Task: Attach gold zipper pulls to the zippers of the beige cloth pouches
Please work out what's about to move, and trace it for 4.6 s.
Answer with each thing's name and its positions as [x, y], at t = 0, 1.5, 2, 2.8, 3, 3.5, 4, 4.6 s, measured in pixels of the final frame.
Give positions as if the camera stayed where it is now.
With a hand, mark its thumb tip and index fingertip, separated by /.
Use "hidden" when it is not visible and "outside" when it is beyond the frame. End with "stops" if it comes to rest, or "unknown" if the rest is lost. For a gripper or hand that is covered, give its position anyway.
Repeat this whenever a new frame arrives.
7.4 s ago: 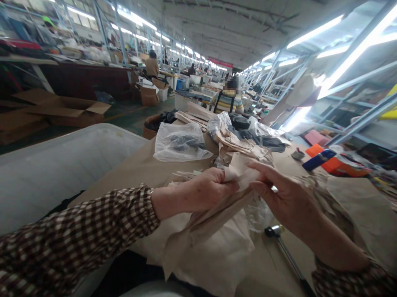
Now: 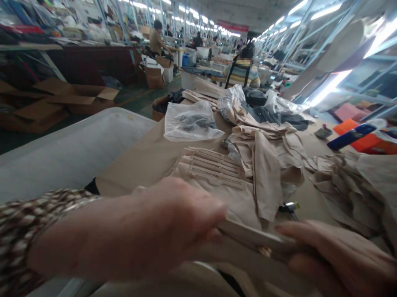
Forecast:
beige cloth zipper pouch: [239, 264] [205, 215] [205, 215] [205, 215] [205, 215] [205, 215] hidden hidden
beige cloth zipper pouch: [267, 177] [266, 179] [254, 170] [256, 174] [281, 173] [253, 226] [205, 243] [199, 223]
left hand: [213, 225]/[204, 228] [208, 186]/[213, 186] stops
right hand: [272, 230]/[267, 227] [275, 169]/[276, 172] [253, 171]/[249, 171] [271, 167]/[272, 175] [305, 154]/[296, 153] [271, 185]/[261, 174] [276, 232]/[279, 239] [231, 190]/[234, 196]

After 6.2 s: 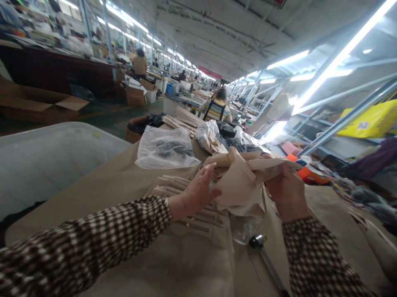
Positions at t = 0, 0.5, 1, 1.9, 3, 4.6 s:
beige cloth zipper pouch: [248, 180] [330, 267] hidden outside [172, 281] outside
left hand: [219, 190]/[217, 165] [241, 192]/[241, 188] [241, 220]/[226, 228] outside [171, 222]/[171, 227] [215, 203]/[227, 194]

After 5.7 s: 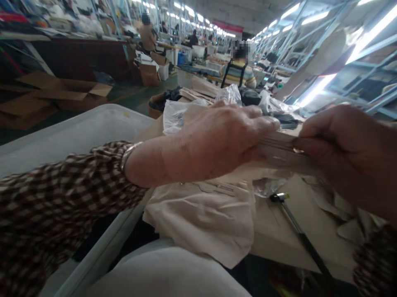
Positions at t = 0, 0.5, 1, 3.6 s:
beige cloth zipper pouch: [264, 161] [207, 227] [204, 216] hidden
left hand: [265, 151]/[266, 133] [203, 192]/[195, 194] [201, 186]/[202, 187] [223, 201]/[208, 202]
right hand: [303, 143]/[296, 145] [238, 204]/[245, 215] [228, 191]/[231, 199] [253, 217]/[258, 224]

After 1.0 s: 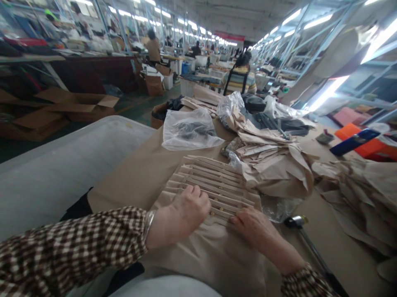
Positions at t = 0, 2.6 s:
left hand: [201, 210]/[202, 211] [223, 251]/[204, 251]
right hand: [233, 214]/[237, 223] [266, 269]/[273, 276]

